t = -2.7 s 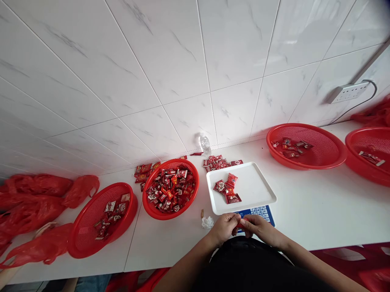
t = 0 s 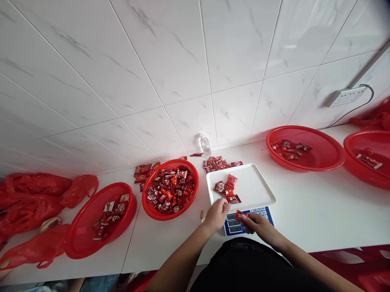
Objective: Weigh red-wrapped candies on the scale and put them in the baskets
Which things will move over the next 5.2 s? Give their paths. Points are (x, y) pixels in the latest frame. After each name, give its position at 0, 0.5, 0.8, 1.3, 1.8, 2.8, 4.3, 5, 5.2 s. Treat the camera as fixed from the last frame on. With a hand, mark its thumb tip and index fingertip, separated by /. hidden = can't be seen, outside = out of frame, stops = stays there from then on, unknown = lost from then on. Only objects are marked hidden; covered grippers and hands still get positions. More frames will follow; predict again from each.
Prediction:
left hand: (229, 205)/(230, 207) (220, 201)/(222, 188) (221, 202)/(223, 195) (222, 204)/(225, 197) (229, 208)/(233, 205) (228, 208)/(228, 198) (194, 192)/(194, 193) (191, 193)/(192, 192) (189, 188)/(192, 188)
right hand: (242, 215)/(245, 227) (245, 216)/(248, 227) (244, 215)/(246, 225) (238, 210)/(235, 208) (243, 209)/(240, 204) (230, 189)/(229, 178) (251, 213)/(246, 211) (248, 215)/(244, 213) (247, 214)/(244, 214)

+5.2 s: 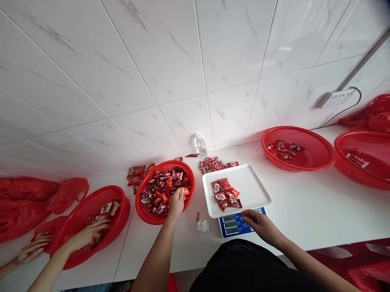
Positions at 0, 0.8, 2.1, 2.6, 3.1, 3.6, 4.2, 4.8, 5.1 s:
red and orange candy packet: (185, 192) (241, 225) hidden hidden hidden hidden hidden hidden hidden
red and orange candy packet: hidden hidden hidden hidden hidden hidden (211, 204) (222, 202) (221, 204)
left hand: (185, 191)/(188, 191) (239, 217)/(238, 222) (224, 212)/(224, 214) (187, 186)/(186, 187) (187, 189)/(191, 189) (184, 201)/(186, 200) (210, 198)/(212, 196) (223, 208)/(225, 196) (221, 208)/(223, 200)
right hand: (244, 217)/(241, 216) (240, 222)/(245, 231) (242, 209)/(240, 209) (245, 217)/(241, 213) (240, 221)/(235, 216) (240, 223)/(236, 222) (244, 221)/(239, 221) stops

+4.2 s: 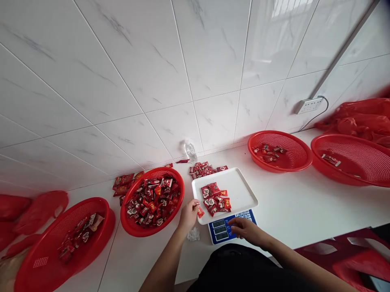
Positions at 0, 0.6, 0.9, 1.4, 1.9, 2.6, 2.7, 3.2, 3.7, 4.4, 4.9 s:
red and orange candy packet: (200, 212) (211, 209) (210, 211) (209, 208) hidden hidden hidden (204, 208) (194, 209) (201, 223) (202, 225)
left hand: (199, 205)/(201, 203) (212, 215)/(214, 202) (210, 215)/(212, 206) (205, 213)/(211, 204) (214, 208)/(215, 203) (210, 212)/(212, 203) (211, 210)/(212, 200) (205, 212)/(206, 198) (200, 209)/(199, 206) (204, 219)/(203, 216) (204, 221)/(204, 218)
right hand: (232, 227)/(228, 227) (234, 228)/(231, 227) (233, 229)/(230, 229) (233, 231)/(231, 230) (233, 230)/(230, 229) (231, 231)/(229, 229) (231, 231)/(228, 229) (231, 231)/(230, 230) (236, 218)/(232, 214) (209, 217)/(208, 195) (216, 200)/(211, 195)

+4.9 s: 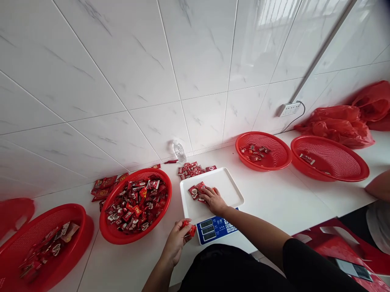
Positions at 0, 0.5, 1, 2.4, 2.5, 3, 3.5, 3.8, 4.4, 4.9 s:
handful of red-wrapped candies: (206, 195) (208, 192) (204, 213) (195, 227) (195, 227) (204, 219) (211, 204) (212, 203) (209, 204) (222, 205)
left hand: (191, 223)/(192, 221) (193, 225)/(192, 223) (192, 206)/(198, 209) (193, 215)/(195, 218) (193, 215)/(195, 218) (197, 215)/(200, 216) (214, 209)/(213, 198) (210, 206)/(209, 192) (214, 212)/(209, 189) (213, 213)/(213, 214)
right hand: (204, 201)/(199, 196) (208, 189)/(205, 185) (205, 205)/(203, 206) (208, 204)/(204, 197) (207, 203)/(204, 198) (210, 198)/(206, 202) (212, 197)/(209, 199) (213, 195)/(208, 197) (209, 202)/(207, 201) (224, 200)/(219, 198)

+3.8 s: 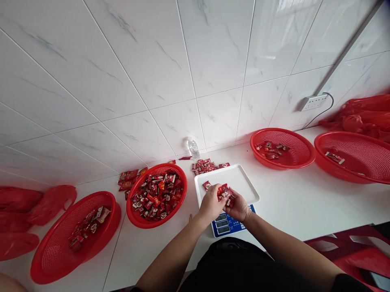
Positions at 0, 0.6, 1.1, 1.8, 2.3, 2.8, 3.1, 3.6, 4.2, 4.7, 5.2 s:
handful of red-wrapped candies: (225, 195) (223, 196) (235, 199) (288, 185) (352, 156) (342, 151) (338, 159) stops
red candy packet with dark label: hidden hidden (222, 220) (242, 208) (246, 205) (246, 203) (249, 202) (231, 210) (223, 191) stops
left hand: (224, 198)/(223, 185) (229, 203)/(224, 182) (227, 204)/(227, 205) (236, 194)/(235, 198) (237, 196)/(235, 196) (235, 199)/(233, 197) (240, 207)/(235, 198) (221, 211)/(221, 211) unknown
right hand: (227, 189)/(222, 189) (223, 194)/(221, 194) (238, 193)/(233, 191) (296, 178)/(295, 176) (366, 147)/(362, 144) (347, 147)/(348, 146) (273, 184)/(268, 184) (230, 213)/(229, 215) (234, 217)/(231, 215) (230, 218)/(227, 215) (230, 218)/(228, 216)

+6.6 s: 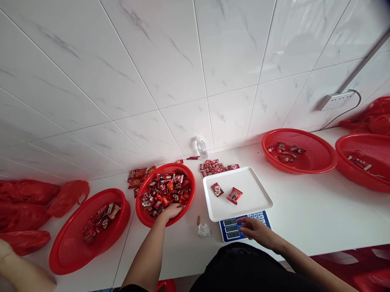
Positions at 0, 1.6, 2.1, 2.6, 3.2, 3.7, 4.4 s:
left hand: (185, 207)/(185, 209) (218, 199)/(218, 192) unknown

